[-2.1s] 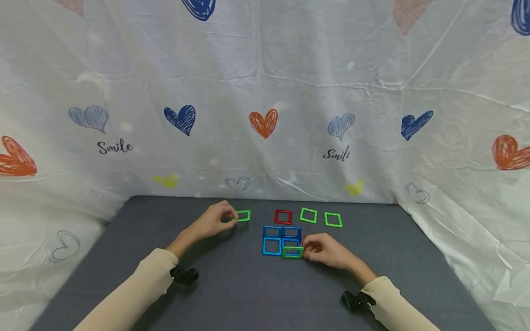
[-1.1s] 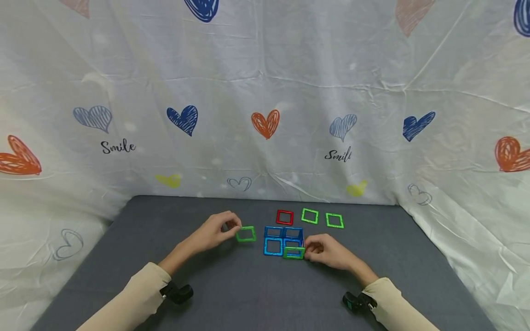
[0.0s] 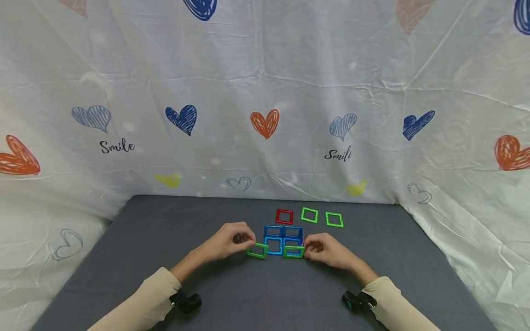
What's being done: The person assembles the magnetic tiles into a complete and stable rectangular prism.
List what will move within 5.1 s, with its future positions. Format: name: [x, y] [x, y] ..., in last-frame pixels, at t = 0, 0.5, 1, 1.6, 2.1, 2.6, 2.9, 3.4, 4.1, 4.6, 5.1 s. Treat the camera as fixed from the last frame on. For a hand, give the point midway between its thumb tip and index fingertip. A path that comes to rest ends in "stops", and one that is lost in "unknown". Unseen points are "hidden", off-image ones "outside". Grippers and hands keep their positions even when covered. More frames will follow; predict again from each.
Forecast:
green square magnetic tile: [258, 250] [266, 255] [271, 251] stops
left hand: [253, 245] [261, 249] [266, 248] [266, 249] [265, 250] [265, 250] [263, 249] [249, 231] [258, 219] [274, 214] [280, 220]

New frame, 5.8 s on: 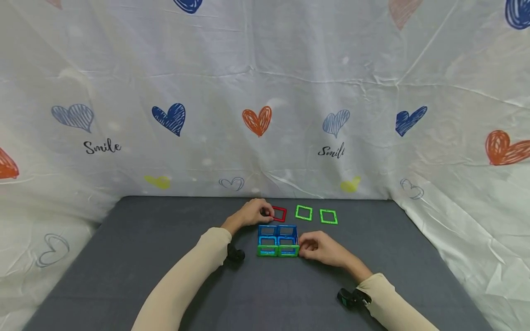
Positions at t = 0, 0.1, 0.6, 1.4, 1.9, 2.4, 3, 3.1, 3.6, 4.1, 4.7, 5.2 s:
red and green square magnetic tile: [278, 214] [277, 213] [260, 202] [240, 211] [234, 221] [235, 227] [244, 232] [245, 233] [249, 235] [252, 237] stops
left hand: [271, 220] [269, 218] [254, 208] [232, 207] [227, 217] [227, 223] [237, 229] [238, 231] [242, 233] [246, 236] [249, 237] [251, 237]

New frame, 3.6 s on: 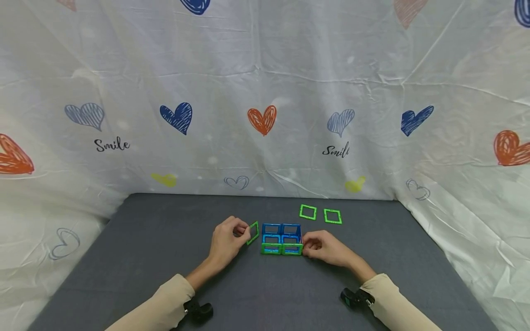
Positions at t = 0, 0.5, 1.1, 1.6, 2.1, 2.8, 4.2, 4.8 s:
red and green square magnetic tile: [253, 233] [256, 235] [258, 236] [259, 236] stops
left hand: [246, 231] [250, 234] [253, 235] [255, 235] [258, 236] [260, 238] [260, 250] [261, 251]

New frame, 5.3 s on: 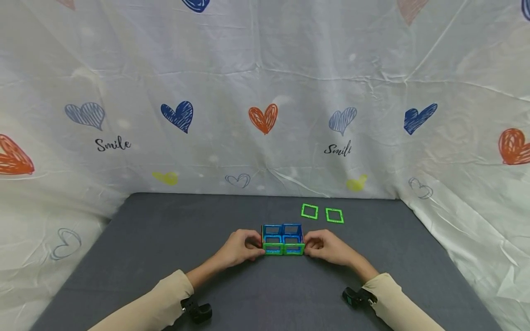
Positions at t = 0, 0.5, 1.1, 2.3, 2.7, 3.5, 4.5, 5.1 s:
green square magnetic tile: [335, 216] [335, 216] [335, 216] [335, 216] [335, 216] [337, 217] [326, 222] [315, 224]
right hand: [302, 250] [312, 240] [341, 225] [334, 221] [336, 223] [339, 223] [328, 230] [317, 233]

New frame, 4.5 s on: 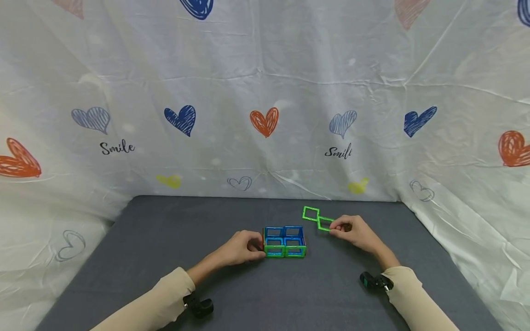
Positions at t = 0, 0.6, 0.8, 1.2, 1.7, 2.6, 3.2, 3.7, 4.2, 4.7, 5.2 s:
green square magnetic tile: [327, 224] [316, 225] [312, 227] [304, 230] [295, 234] stops
right hand: [329, 232] [318, 235] [315, 236] [307, 239] [299, 243] [298, 245] [298, 244] [307, 234] [315, 232] [317, 229] [314, 220]

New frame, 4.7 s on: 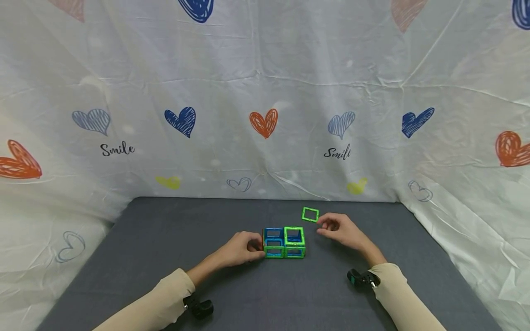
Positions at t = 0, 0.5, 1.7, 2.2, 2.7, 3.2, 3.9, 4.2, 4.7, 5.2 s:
green square magnetic tile: [311, 214] [311, 214] [311, 215] [315, 219] [319, 220] [323, 225] [315, 223] [303, 225] [283, 228] [273, 236]
right hand: [316, 229] [314, 221] [313, 222] [316, 225] [322, 228] [326, 234] [319, 234] [306, 235] [285, 239] [274, 245]

